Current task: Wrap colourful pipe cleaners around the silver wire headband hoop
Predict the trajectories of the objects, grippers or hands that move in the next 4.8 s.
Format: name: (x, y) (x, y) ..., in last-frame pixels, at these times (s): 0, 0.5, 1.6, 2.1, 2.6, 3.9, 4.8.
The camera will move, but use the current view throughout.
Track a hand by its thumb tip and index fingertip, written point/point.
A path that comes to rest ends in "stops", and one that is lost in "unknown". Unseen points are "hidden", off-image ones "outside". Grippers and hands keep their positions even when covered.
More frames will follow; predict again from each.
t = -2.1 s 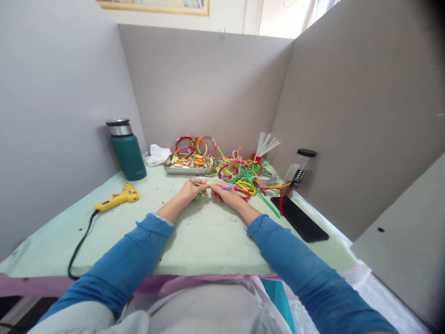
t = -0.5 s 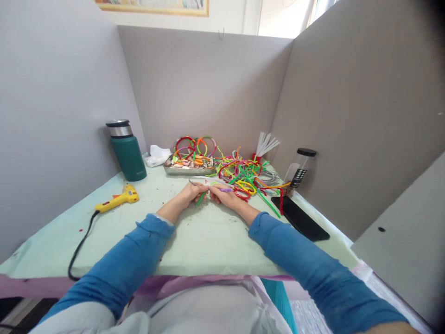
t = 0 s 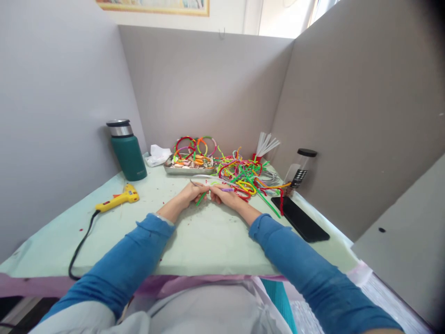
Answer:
short green pipe cleaner: (202, 197) (203, 195) (207, 188) (208, 184) (207, 182) (210, 179) (211, 179)

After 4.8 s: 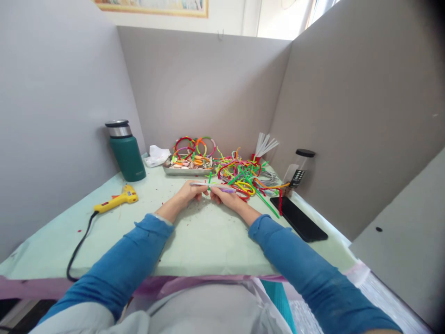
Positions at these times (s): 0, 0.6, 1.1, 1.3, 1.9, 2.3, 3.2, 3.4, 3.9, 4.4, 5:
short green pipe cleaner: (210, 179) (210, 182) (211, 181) (211, 182) (210, 186) (210, 187) (204, 196) stops

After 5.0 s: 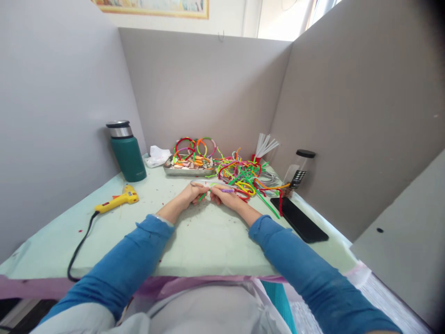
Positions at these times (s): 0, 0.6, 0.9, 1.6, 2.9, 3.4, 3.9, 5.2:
short green pipe cleaner: (202, 197) (205, 193) (209, 188) stops
left hand: (212, 188)/(205, 195) (212, 187)/(207, 194) (213, 190)/(211, 191) (213, 188)/(210, 185) (212, 187)/(209, 190) (210, 188)/(207, 192) (210, 188)/(207, 190) (211, 189)/(211, 188)

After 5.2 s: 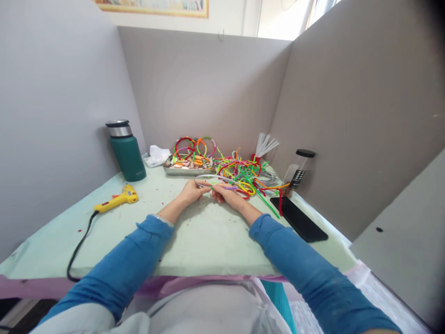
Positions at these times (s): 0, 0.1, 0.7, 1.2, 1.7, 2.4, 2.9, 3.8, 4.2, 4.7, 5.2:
short green pipe cleaner: (211, 186) (211, 186) (211, 187) (208, 189) (206, 192) (205, 196) (209, 188) (210, 184) (210, 187) (211, 187) (209, 185)
left hand: (211, 189)/(211, 188) (211, 189)/(210, 188) (212, 187)/(209, 188) (212, 187)/(209, 191) (212, 188)/(206, 192) (211, 189)/(204, 193) (212, 186)/(206, 193) (214, 188)/(210, 187) (214, 189)/(211, 185) (214, 190)/(210, 188) (214, 189)/(210, 190)

